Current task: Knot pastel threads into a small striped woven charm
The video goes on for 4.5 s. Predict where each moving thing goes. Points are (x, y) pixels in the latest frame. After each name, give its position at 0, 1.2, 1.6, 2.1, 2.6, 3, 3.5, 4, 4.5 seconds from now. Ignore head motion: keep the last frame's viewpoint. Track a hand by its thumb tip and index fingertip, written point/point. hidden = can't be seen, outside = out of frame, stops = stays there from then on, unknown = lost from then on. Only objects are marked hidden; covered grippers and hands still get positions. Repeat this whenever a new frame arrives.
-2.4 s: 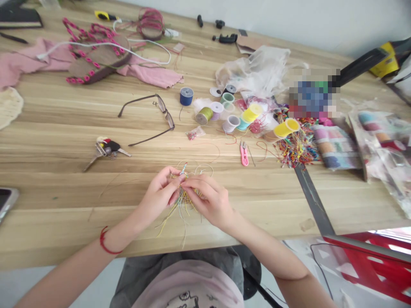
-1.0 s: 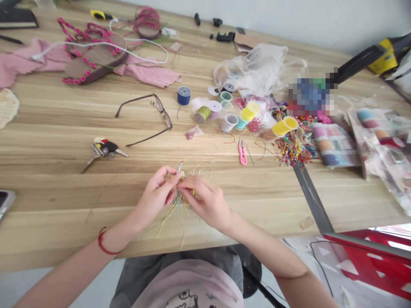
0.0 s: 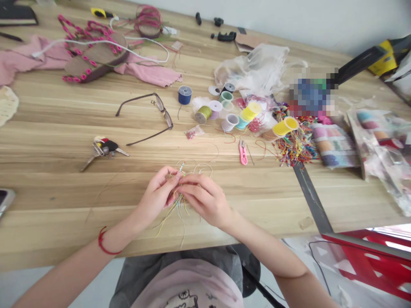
right hand: (184, 192)/(176, 191) (185, 189)/(175, 188) (181, 186)/(177, 186) (183, 185)/(177, 183) (181, 188)/(176, 187) (175, 197)/(173, 195) (173, 199)/(171, 193) (173, 202)/(169, 196) (174, 199)/(167, 192)

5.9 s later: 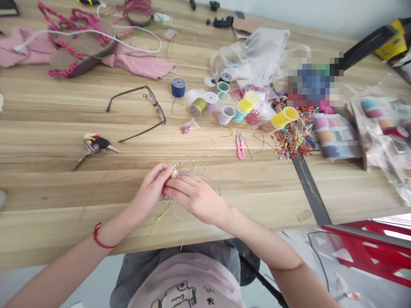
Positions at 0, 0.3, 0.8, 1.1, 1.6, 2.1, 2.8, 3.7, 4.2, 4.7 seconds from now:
pastel woven charm with loose threads: (175, 175) (169, 173) (168, 172) (167, 171) (172, 174) (175, 176) (175, 178) (178, 174) stops
left hand: (176, 167)/(169, 176) (168, 161)/(166, 173) (166, 159)/(163, 175) (165, 159)/(164, 175) (169, 162)/(165, 176) (175, 166)/(174, 174) (176, 167)/(170, 178) (179, 170)/(176, 172) stops
right hand: (170, 195)/(163, 191) (181, 185)/(167, 182) (179, 183)/(181, 185) (242, 151)/(235, 180) (191, 167)/(187, 162) (178, 178)/(173, 179) (176, 178)/(181, 179) (181, 174)/(185, 174) (179, 185)/(173, 182) (178, 184)/(173, 182)

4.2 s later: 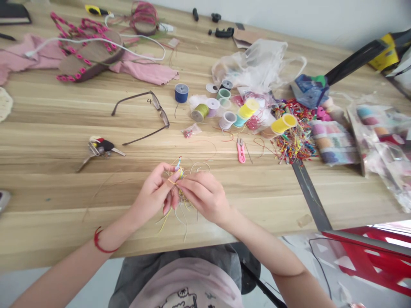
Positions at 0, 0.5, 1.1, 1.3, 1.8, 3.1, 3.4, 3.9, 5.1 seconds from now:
right hand: (182, 188)/(176, 185) (180, 187)/(176, 185) (183, 186)/(177, 186) (184, 187)/(177, 186) (183, 190)/(174, 187) (174, 195)/(175, 197) (174, 196)/(171, 195) (178, 194)/(171, 194) (176, 193)/(175, 193)

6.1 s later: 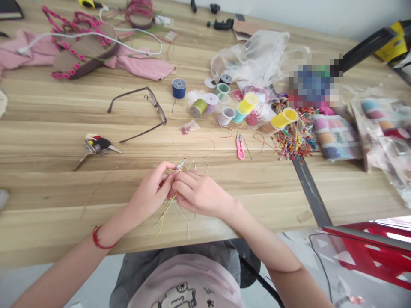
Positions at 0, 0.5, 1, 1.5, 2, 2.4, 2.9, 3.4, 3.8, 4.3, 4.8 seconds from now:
left hand: (176, 174)/(177, 172) (178, 170)/(176, 172) (173, 175)/(173, 175) (176, 180)/(173, 182) (178, 174)/(174, 177) (178, 173)/(175, 177) (178, 170)/(174, 176) (176, 176)/(173, 176) (174, 172)/(170, 174) (175, 169)/(171, 173) (166, 170)/(166, 175)
right hand: (176, 189)/(176, 192) (175, 191)/(175, 191) (234, 153)/(234, 154) (227, 160)/(228, 158) (181, 187)/(176, 187) (184, 189)/(178, 187) (182, 190)/(175, 184) (176, 190)/(177, 187) (181, 189)/(179, 191) (178, 186)/(172, 187) (226, 148)/(227, 145)

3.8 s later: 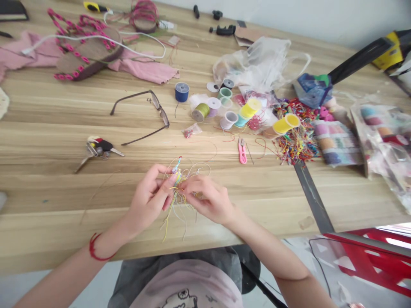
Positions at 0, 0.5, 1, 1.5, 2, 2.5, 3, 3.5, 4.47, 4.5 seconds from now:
right hand: (184, 193)/(182, 196) (181, 191)/(175, 192) (230, 152)/(231, 150) (185, 185)/(186, 183) (192, 176)/(195, 178) (217, 179)/(216, 178) (186, 187)/(185, 185) stops

